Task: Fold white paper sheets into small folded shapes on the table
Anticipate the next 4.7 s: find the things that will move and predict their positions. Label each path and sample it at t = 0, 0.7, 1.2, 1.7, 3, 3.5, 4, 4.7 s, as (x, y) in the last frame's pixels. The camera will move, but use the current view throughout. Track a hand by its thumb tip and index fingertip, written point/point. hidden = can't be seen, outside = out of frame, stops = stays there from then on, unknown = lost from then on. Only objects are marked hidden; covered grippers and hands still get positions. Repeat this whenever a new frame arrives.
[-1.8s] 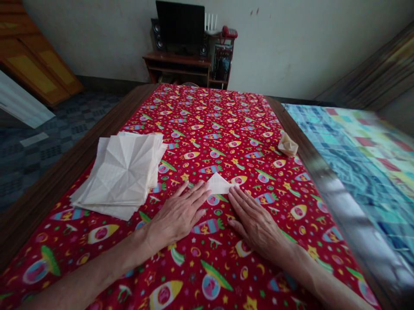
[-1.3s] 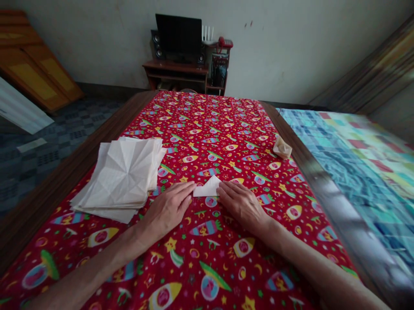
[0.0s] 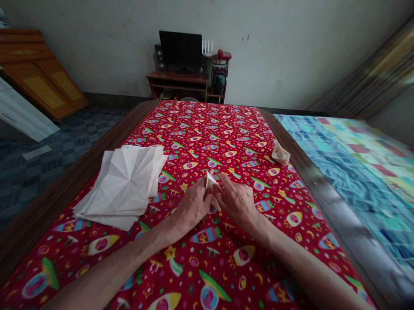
folded white paper: (211, 183) (216, 197) stops
left hand: (208, 192)/(215, 185) (207, 194)/(218, 185) (207, 195)/(218, 184) (209, 204)/(215, 198) (208, 202)/(209, 203) (206, 195)/(203, 198) (206, 194)/(202, 197) (214, 215)/(220, 200)
right hand: (217, 190)/(219, 182) (225, 196)/(218, 188) (226, 196)/(218, 188) (227, 198)/(219, 190) (223, 206)/(217, 204) (224, 194)/(227, 201) stops

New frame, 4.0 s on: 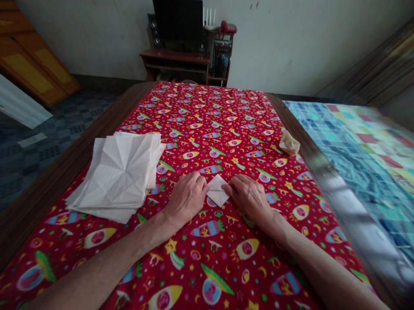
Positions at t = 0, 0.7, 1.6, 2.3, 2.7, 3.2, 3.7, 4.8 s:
folded white paper: (218, 190) (220, 190) (218, 189) (219, 186) (218, 184) (211, 190) (210, 190) (209, 184)
left hand: (208, 185)/(204, 188) (216, 208)/(223, 192) (205, 200)/(212, 187) (212, 174)/(211, 186) (215, 183)/(211, 164) (205, 188)/(209, 178) (198, 206)/(212, 204) (200, 189)/(201, 194)
right hand: (225, 185)/(232, 190) (226, 185)/(232, 191) (236, 211)/(225, 193) (218, 189)/(220, 193) (226, 176)/(222, 187) (221, 190)/(217, 191) (223, 190)/(216, 190) (219, 187)/(219, 191)

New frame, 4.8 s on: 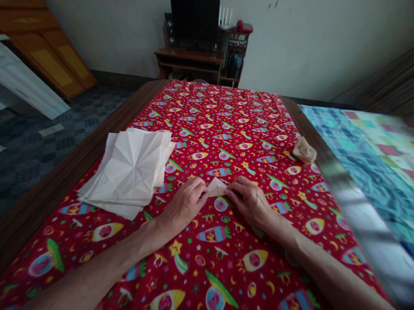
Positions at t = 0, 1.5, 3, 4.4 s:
left hand: (208, 192)/(208, 197) (218, 214)/(226, 193) (212, 190)/(208, 189) (213, 187)/(218, 170)
right hand: (228, 191)/(227, 196) (225, 188)/(230, 190) (222, 193)/(222, 192) (220, 189)/(220, 191)

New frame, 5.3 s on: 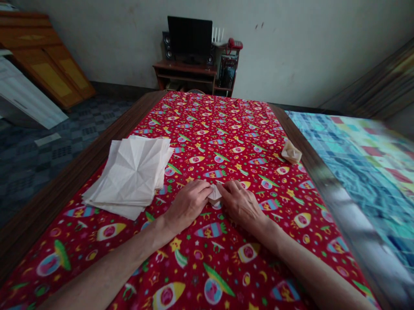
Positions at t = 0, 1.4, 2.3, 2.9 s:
left hand: (210, 195)/(214, 193) (209, 194)/(206, 197) (207, 192)/(203, 191) (214, 195)/(214, 192)
right hand: (224, 196)/(217, 187) (219, 194)/(223, 198) (221, 193)/(224, 195) (216, 197)/(219, 205)

